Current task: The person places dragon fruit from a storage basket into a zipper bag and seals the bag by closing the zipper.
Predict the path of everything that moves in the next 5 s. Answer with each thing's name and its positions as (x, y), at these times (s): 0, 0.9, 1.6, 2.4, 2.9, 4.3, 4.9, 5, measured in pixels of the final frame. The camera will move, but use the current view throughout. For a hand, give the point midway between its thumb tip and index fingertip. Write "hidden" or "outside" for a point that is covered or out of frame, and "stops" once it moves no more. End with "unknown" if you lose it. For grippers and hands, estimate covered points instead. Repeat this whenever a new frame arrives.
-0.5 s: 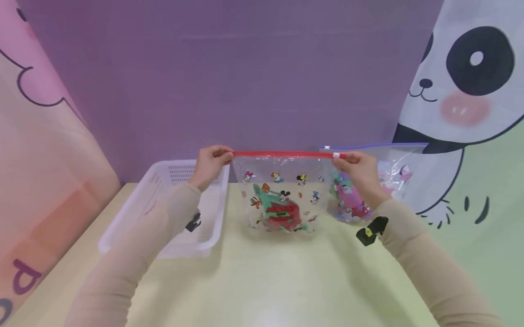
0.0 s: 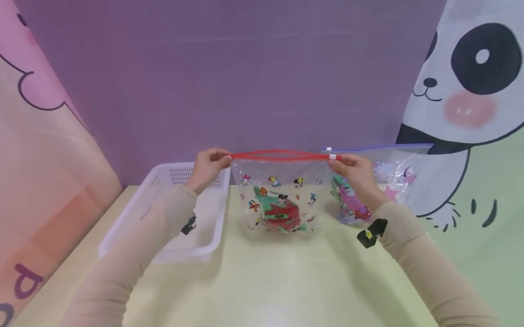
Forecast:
clear cartoon-print bag with red zipper: (281, 193) (284, 206) stops
left hand: (233, 157) (323, 165) (327, 172) (324, 176) (316, 179) (295, 187) (287, 186) (285, 186)
right hand: (330, 161) (322, 168) (321, 175) (322, 176) (326, 176) (331, 177) stops

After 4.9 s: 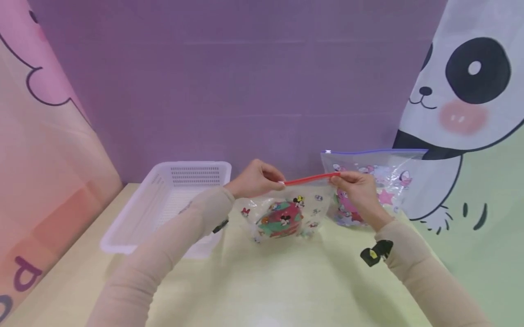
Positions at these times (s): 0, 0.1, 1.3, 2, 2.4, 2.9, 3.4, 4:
left hand: (287, 186) (285, 186) (270, 186) (263, 185) (260, 186) (257, 186) (249, 185) (240, 170)
right hand: (332, 177) (332, 176) (334, 177) (337, 177) (339, 178) (341, 179) (341, 177) (335, 167)

